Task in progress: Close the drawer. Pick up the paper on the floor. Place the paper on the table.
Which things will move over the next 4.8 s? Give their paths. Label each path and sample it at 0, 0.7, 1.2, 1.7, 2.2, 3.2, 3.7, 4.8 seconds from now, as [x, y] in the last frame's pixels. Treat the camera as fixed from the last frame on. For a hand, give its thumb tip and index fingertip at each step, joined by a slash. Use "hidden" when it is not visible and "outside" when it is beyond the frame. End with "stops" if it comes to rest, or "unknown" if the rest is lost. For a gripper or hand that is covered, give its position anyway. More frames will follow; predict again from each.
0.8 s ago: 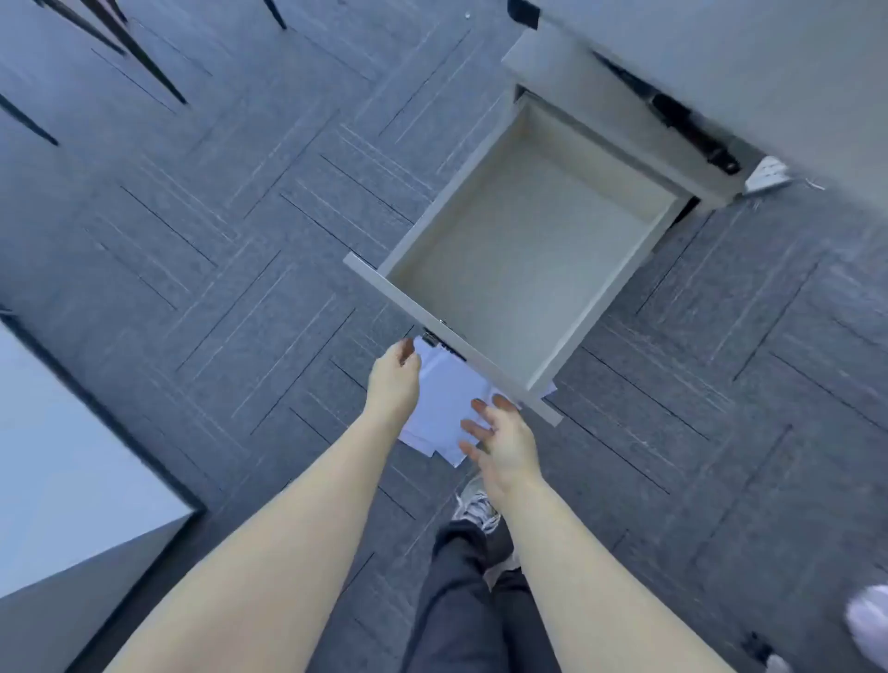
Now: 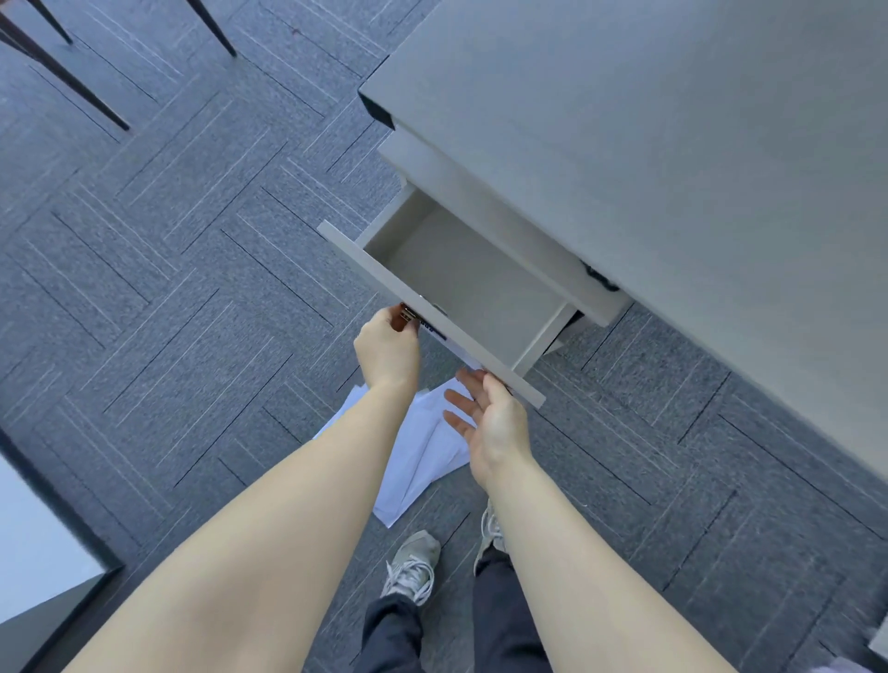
grey drawer with black lock: [444, 303] [487, 264] [490, 267] [490, 267] hidden hidden hidden hidden
stack of white paper sheets: [419, 444] [419, 444] [419, 444] [419, 444] [415, 434] [418, 394] [451, 174] [695, 158]
left hand: [414, 318]/[414, 312] [472, 252]/[467, 250] [466, 249]/[470, 262] [283, 423]/[288, 439] [338, 434]/[324, 428] [356, 436]/[357, 428] [186, 332]/[189, 339] outside
right hand: [488, 378]/[470, 371] [552, 302]/[531, 299] [546, 307]/[532, 302] [393, 437]/[388, 435] [416, 471]/[425, 480] [397, 444]/[404, 442] [289, 378]/[331, 395] unknown

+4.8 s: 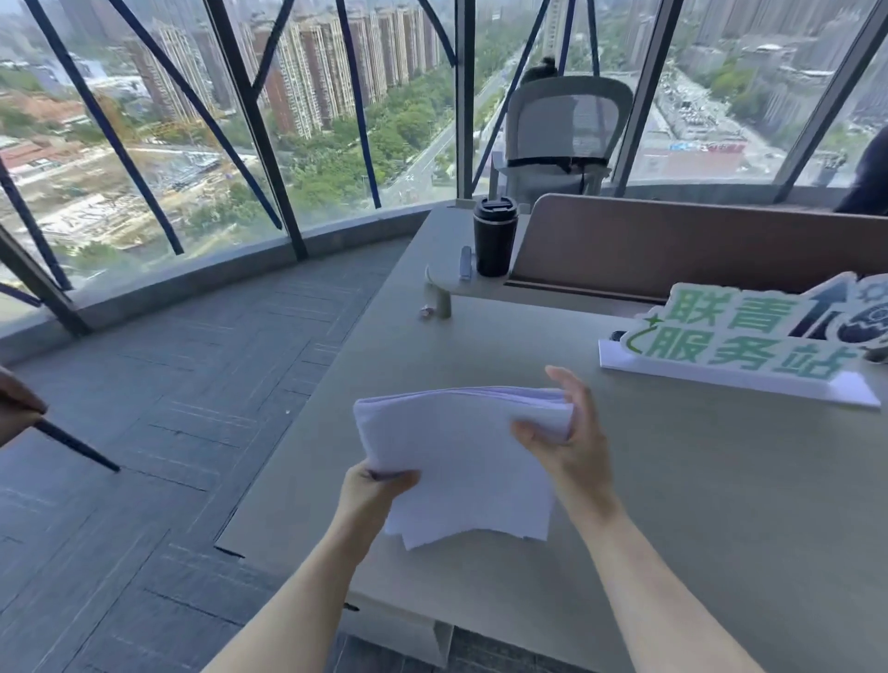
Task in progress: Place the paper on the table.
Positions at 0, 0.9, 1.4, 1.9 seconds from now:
stack of white paper sheets: [465, 458] [497, 459] [438, 411] [434, 421]
left hand: [421, 481]/[417, 467] [414, 428]/[411, 419] [355, 370]/[347, 369] [348, 377]/[330, 377]
right hand: [508, 426]/[539, 374] [527, 451]/[524, 443] [458, 393]/[452, 398] [452, 396]/[457, 395]

